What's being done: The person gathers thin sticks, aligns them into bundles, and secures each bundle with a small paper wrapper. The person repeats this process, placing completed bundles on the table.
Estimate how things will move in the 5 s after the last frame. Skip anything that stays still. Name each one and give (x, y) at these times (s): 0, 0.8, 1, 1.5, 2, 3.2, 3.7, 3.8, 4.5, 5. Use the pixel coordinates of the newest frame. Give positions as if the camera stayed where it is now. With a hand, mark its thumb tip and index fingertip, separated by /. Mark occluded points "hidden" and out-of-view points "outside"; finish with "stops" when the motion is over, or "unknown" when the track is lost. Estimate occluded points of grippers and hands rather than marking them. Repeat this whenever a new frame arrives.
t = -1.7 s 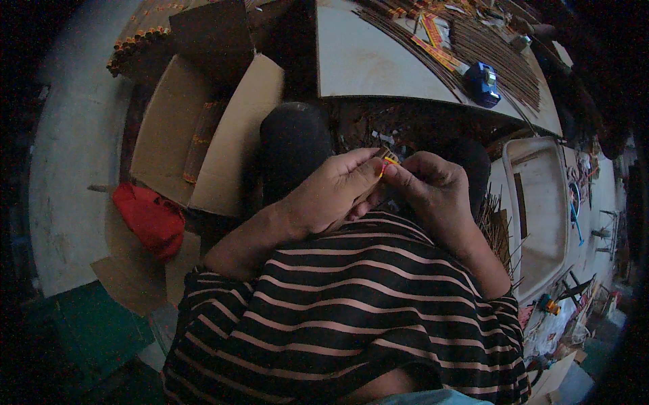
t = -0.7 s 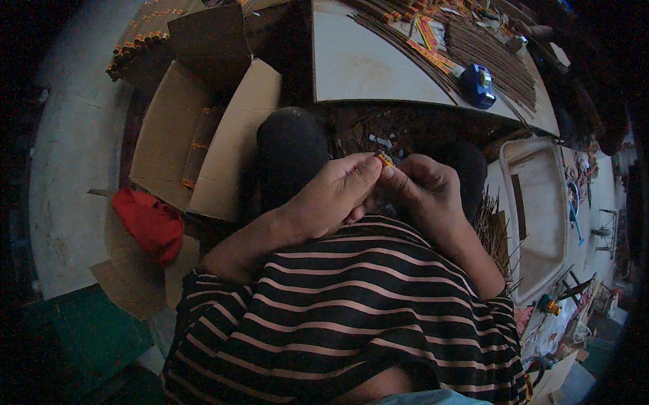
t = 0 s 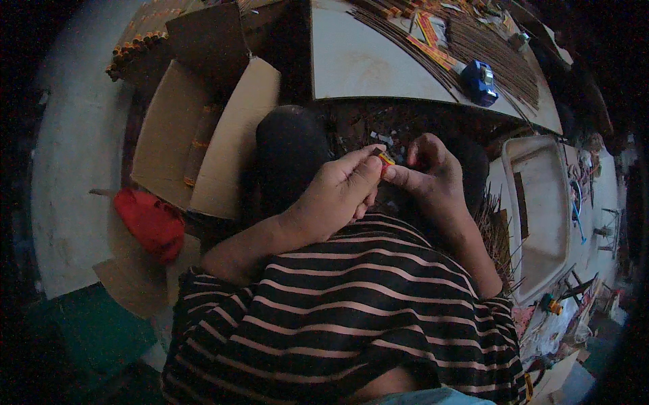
bundle of thin brown sticks: (378, 170) (392, 168) (393, 173) (409, 196) (401, 206) (372, 221) (381, 193) (369, 204) stops
red and yellow paper wrapper: (386, 162) (399, 172) (390, 167) (404, 180) (408, 190) (412, 202) (395, 171) (394, 175) (400, 185) (417, 168)
left hand: (376, 160)/(388, 156) (387, 174)/(393, 144) (387, 178)/(374, 131) (409, 198)/(383, 156) (408, 198)/(393, 162) (404, 187)/(410, 177) (389, 173)/(391, 175) (386, 169)/(391, 175) (390, 161)/(409, 181) (413, 174)/(413, 185)
right hand: (386, 169)/(410, 166) (400, 181)/(388, 169) (398, 188)/(386, 173) (413, 219)/(405, 196) (416, 206)/(410, 192) (440, 191)/(430, 181) (399, 185)/(398, 191) (400, 185)/(400, 192) (400, 203)/(405, 171) (407, 190)/(424, 168)

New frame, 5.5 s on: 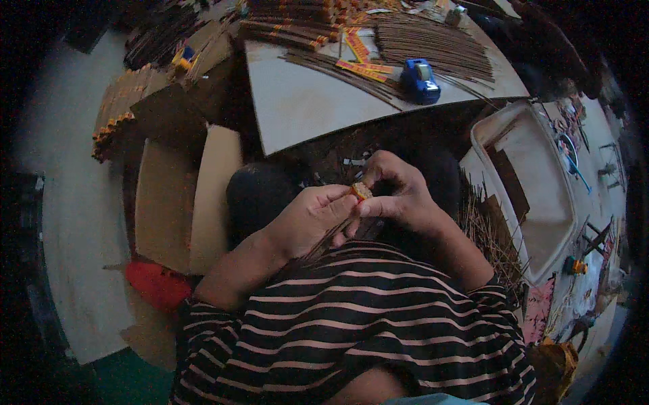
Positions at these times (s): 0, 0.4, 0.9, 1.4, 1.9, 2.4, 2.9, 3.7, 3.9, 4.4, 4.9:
bundle of thin brown sticks: (335, 233) (339, 150) (385, 109) (383, 110) (381, 109) (369, 100) (300, 213) (302, 240) (304, 244) (308, 256) (308, 253)
red and yellow paper wrapper: (359, 193) (381, 84) (419, 45) (420, 48) (418, 47) (417, 33) (369, 117) (356, 154) (357, 160) (359, 169) (357, 171)
piece of clear tape: hidden hidden hidden hidden (432, 104) (444, 112) (383, 129) hidden hidden hidden hidden
left hand: (354, 198)/(364, 212) (373, 79)/(381, 99) (419, 40)/(421, 53) (422, 44)/(421, 57) (422, 43)/(421, 57) (414, 29)/(418, 45) (362, 115)/(376, 133) (345, 159)/(364, 168) (344, 168)/(365, 175) (343, 172)/(370, 191) (335, 163)/(359, 182)
right hand: (359, 214)/(365, 188) (442, 91)/(441, 91) (429, 89)/(432, 96) (438, 85)/(438, 89) (436, 108)/(437, 115) (445, 114)/(447, 121) (395, 140)/(398, 145) (362, 173)/(378, 169) (364, 176)/(385, 171) (359, 184)/(378, 179) (360, 186)/(379, 177)

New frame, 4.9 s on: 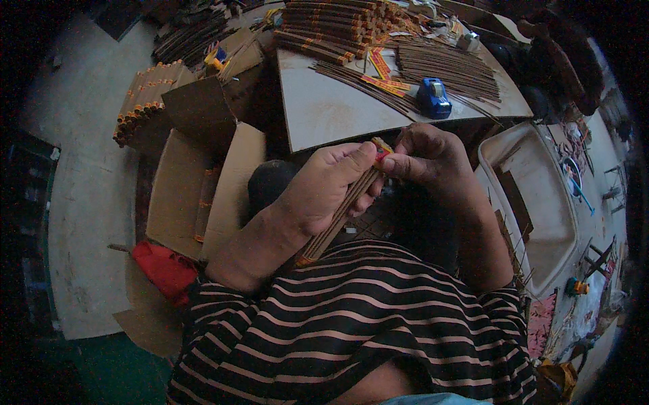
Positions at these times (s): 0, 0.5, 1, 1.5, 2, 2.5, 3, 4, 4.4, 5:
bundle of thin brown sticks: (335, 223) (337, 219) (343, 219) (300, 71) (298, 73) (406, 102) (341, 133) (328, 58) (329, 56) (345, 77)
red and yellow paper wrapper: (382, 153) (379, 159) (382, 165) outside (264, 7) (328, 94) (396, 222) hidden hidden hidden
left hand: (366, 143)/(383, 164) (359, 138)/(382, 166) (363, 138)/(392, 173) outside (271, 11)/(270, 11) (299, 113)/(310, 114) (320, 59)/(323, 65) (347, 26)/(330, 10) (351, 30)/(334, 12) (372, 96)/(350, 40)
right hand: (385, 164)/(400, 162) (382, 169)/(391, 146) (390, 175)/(380, 146) (408, 122)/(399, 118) (379, 141)/(372, 139) (427, 88)/(415, 83) (328, 163)/(342, 157) (318, 95)/(321, 95) (318, 99)/(322, 97) (369, 124)/(372, 87)

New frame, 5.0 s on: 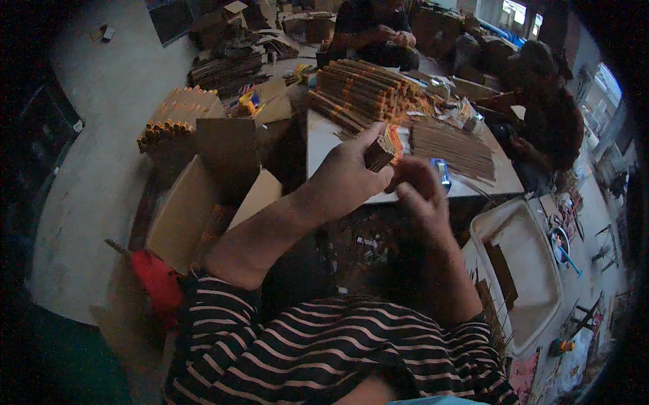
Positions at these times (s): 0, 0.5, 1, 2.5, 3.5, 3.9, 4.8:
bundle of thin brown sticks: (378, 155) (376, 250) (340, 296) (349, 239) (349, 242) (349, 241) (343, 231)
left hand: (396, 174)/(387, 126) (387, 268)/(387, 249) (367, 260)/(370, 279) (348, 232)/(352, 249) (349, 234)/(352, 252) (349, 234)/(352, 251) (341, 223)/(348, 240)
right hand: (389, 195)/(394, 165) (383, 239)/(385, 235) (376, 250)/(372, 253) (392, 162)/(397, 161) (397, 170)/(401, 166) (401, 172)/(404, 170) (400, 152)/(404, 153)

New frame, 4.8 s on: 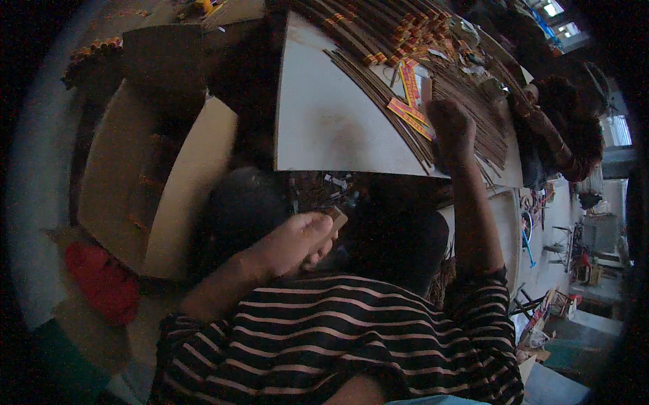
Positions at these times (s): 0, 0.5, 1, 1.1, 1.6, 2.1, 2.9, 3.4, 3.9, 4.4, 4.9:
bundle of thin brown sticks: (331, 225) (302, 278) (321, 321) (317, 321) (345, 295) (350, 283) (358, 293) (358, 304) (363, 288) (375, 274) (379, 280)
red and yellow paper wrapper: (426, 91) (342, 233) (357, 260) (353, 269) (357, 270) (359, 263) (367, 264) (371, 271) (366, 266) (378, 264) (380, 267)
left hand: (330, 216)/(335, 237) (326, 220)/(341, 243) (355, 285)/(358, 290) (351, 286)/(355, 289) (358, 293)/(364, 283) (357, 287)/(360, 273) (364, 289)/(363, 294) (367, 292)/(364, 303) (367, 288)/(364, 294) (374, 287)/(368, 257) (377, 297)/(374, 252)
right hand: (426, 112)/(429, 113) (347, 256)/(350, 247) (361, 280)/(351, 273) (367, 281)/(364, 284) (370, 295)/(370, 294) (371, 288)/(372, 286) (371, 291)/(376, 290) (374, 298)/(379, 296) (375, 286)/(391, 274) (383, 292)/(378, 282) (384, 295)/(373, 274)

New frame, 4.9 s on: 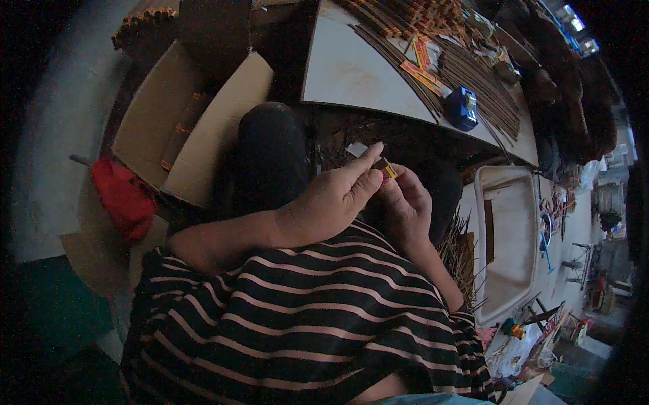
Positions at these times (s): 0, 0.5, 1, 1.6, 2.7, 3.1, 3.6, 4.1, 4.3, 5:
bundle of thin brown sticks: (381, 168) (391, 194) (382, 219) (364, 231) (372, 195) (355, 206) (353, 209) (349, 214) (358, 212) (413, 126)
red and yellow paper wrapper: (385, 169) (378, 174) (390, 196) (397, 227) (390, 176) (390, 179) (391, 187) (401, 181) (407, 185) (465, 94)
left hand: (378, 176)/(377, 144) (389, 195)/(368, 150) (392, 210)/(383, 167) (393, 204)/(404, 187) (382, 175)/(382, 184) (383, 169)/(387, 191) (384, 167)/(392, 200) (396, 183)/(393, 197) (407, 182)/(402, 205) (465, 84)/(458, 102)
right hand: (386, 182)/(377, 167) (391, 209)/(389, 192) (401, 217)/(390, 200) (408, 225)/(399, 216) (386, 189)/(391, 190) (386, 194)/(396, 189) (385, 206)/(397, 173) (390, 200)/(407, 179) (398, 204)/(413, 181) (478, 117)/(480, 118)

